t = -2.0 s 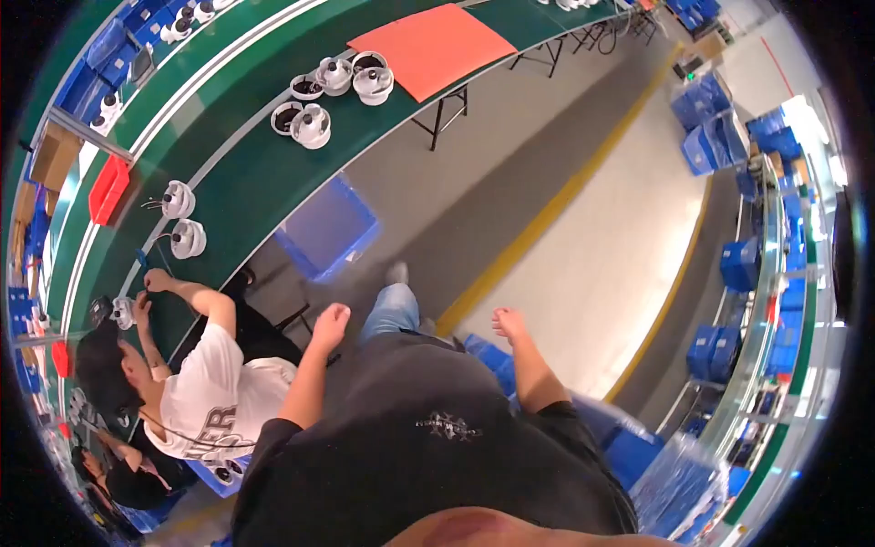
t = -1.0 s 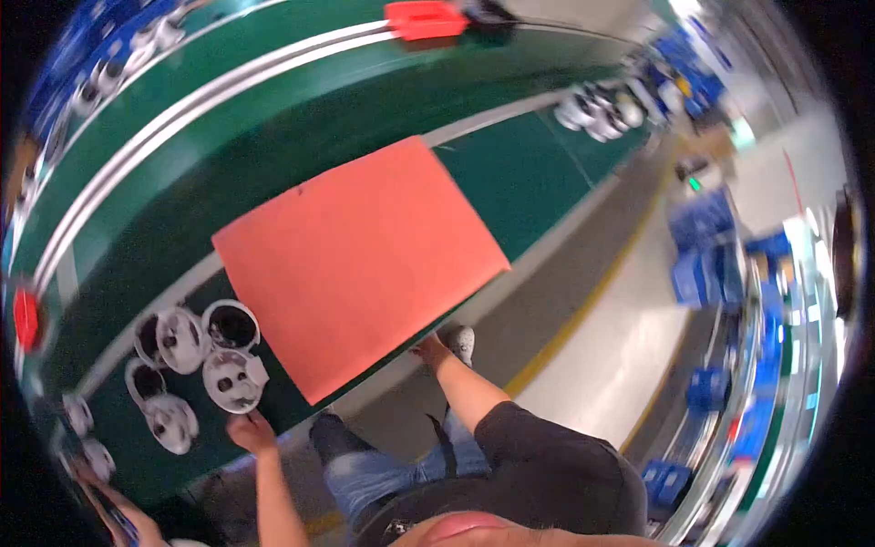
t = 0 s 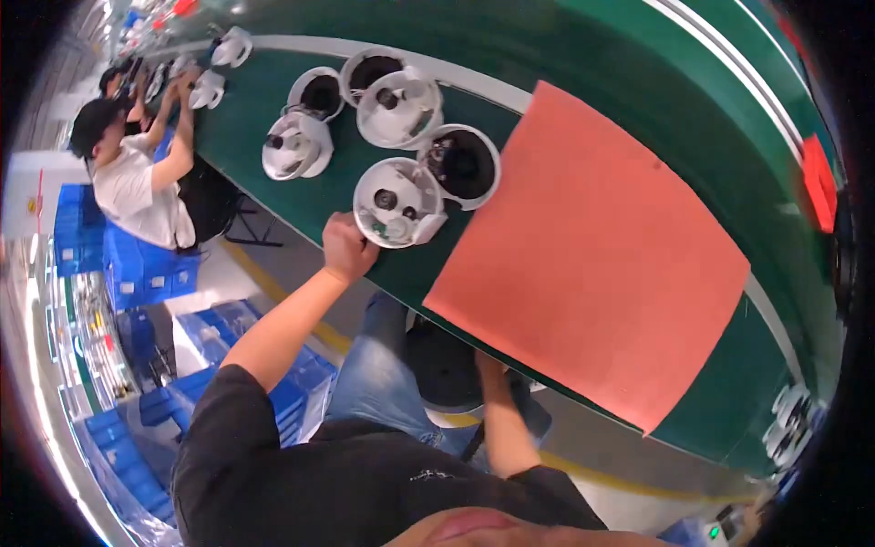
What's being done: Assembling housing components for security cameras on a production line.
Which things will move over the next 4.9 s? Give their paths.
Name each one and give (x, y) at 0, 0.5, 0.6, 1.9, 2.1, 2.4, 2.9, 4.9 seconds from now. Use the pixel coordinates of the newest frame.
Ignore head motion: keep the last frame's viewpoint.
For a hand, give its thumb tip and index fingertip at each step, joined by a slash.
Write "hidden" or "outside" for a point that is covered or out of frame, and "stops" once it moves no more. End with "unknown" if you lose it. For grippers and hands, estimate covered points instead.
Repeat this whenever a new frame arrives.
left hand: (378, 237)/(375, 233) (388, 237)/(381, 234) (389, 237)/(381, 236) (399, 215)/(392, 221) (396, 216)/(388, 221) (389, 208)/(384, 214) (358, 275)/(348, 257) (346, 313)/(347, 311)

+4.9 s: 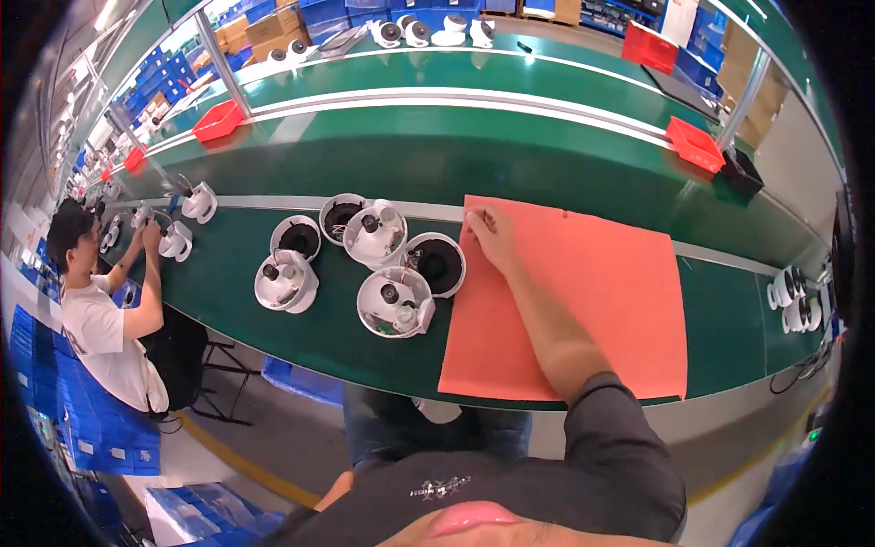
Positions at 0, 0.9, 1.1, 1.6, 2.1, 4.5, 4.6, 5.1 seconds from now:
left hand: (339, 474)/(338, 472) (357, 451)/(355, 451) (357, 453)/(354, 453) (357, 446)/(353, 447) (356, 442)/(352, 443) (344, 318)/(347, 333) (341, 320)/(343, 336) (333, 330)/(333, 348)

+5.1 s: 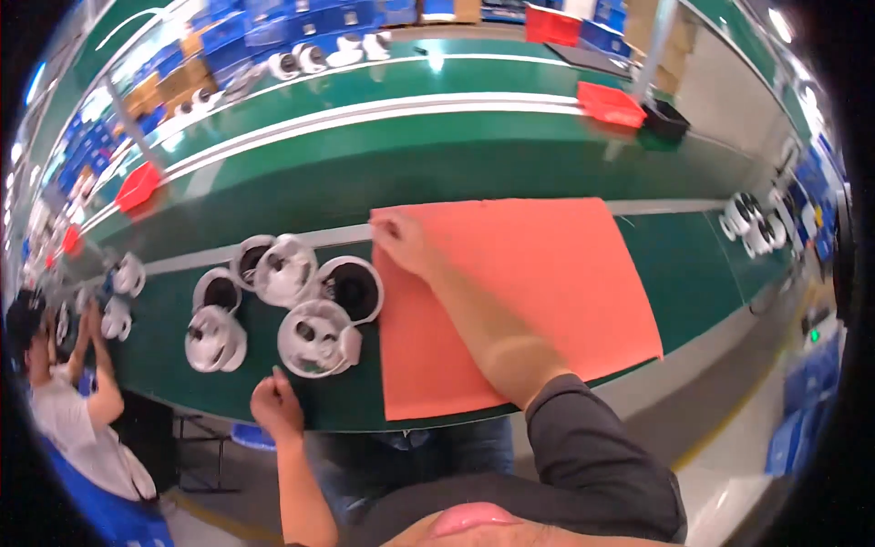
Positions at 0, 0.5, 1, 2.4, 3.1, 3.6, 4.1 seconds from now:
left hand: (276, 372)/(281, 392) (296, 373)/(297, 387) (302, 367)/(304, 385) (304, 364)/(300, 370) (286, 369)/(285, 377) (286, 368)/(282, 374) (298, 367)/(296, 372)
right hand: (371, 231)/(371, 225) (382, 228)/(383, 223) (389, 227)/(387, 225) (388, 226)/(386, 226) (364, 241)/(365, 238) (360, 241)/(363, 238) (381, 237)/(379, 232)

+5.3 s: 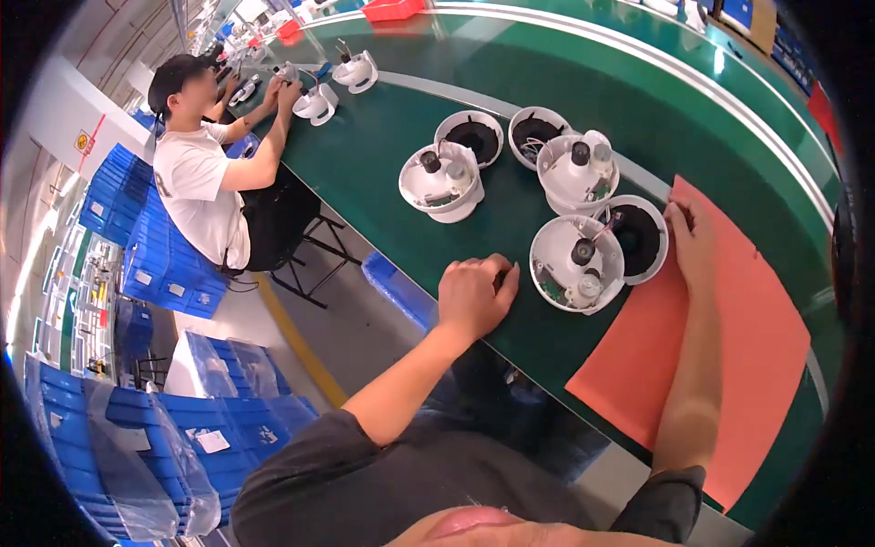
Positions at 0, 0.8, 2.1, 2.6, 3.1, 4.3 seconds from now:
left hand: (514, 271)/(504, 273) (515, 268)/(505, 260) (492, 254)/(487, 232) (491, 246)/(482, 228) (489, 243)/(478, 227) (566, 232)/(558, 214)
right hand: (673, 207)/(670, 202) (675, 210)/(674, 201) (646, 196)/(648, 192) (648, 193)/(649, 192) stops

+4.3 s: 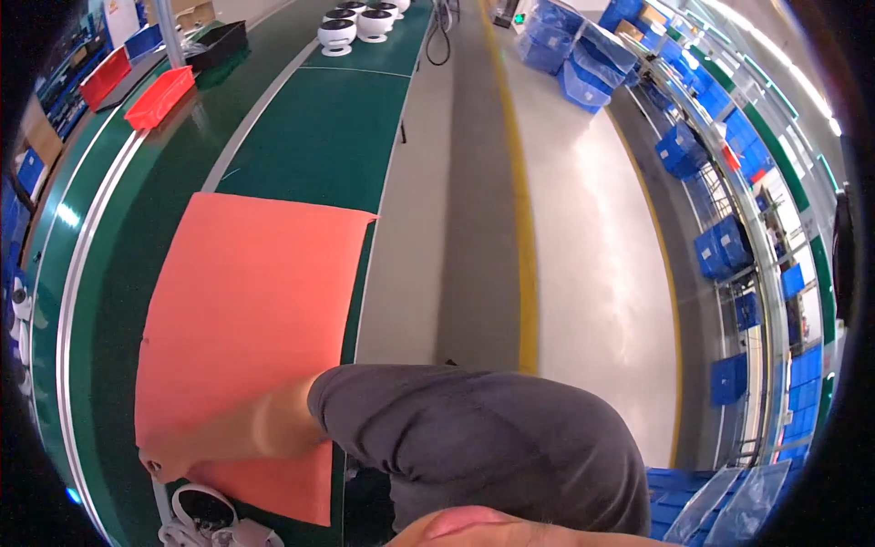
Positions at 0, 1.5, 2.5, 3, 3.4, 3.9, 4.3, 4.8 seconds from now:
left hand: (236, 537)/(230, 539) outside outside outside outside outside outside outside
right hand: (159, 479)/(159, 474) (153, 461)/(154, 458) stops

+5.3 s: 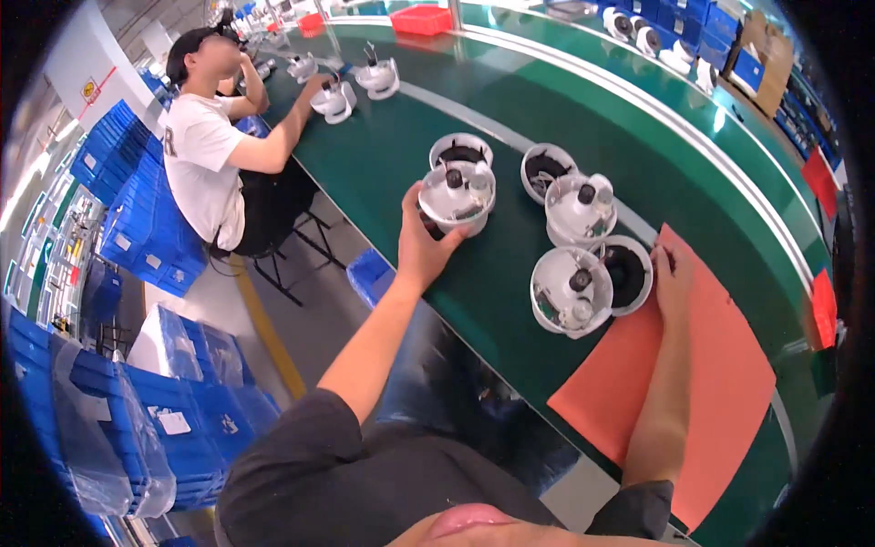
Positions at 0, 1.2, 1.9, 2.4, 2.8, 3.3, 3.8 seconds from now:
right hand: (660, 250)/(655, 251) (656, 249)/(653, 243) (667, 244)/(663, 236) (668, 245)/(665, 234) (667, 247)/(663, 242) (664, 246)/(659, 243) (656, 246)/(654, 241)

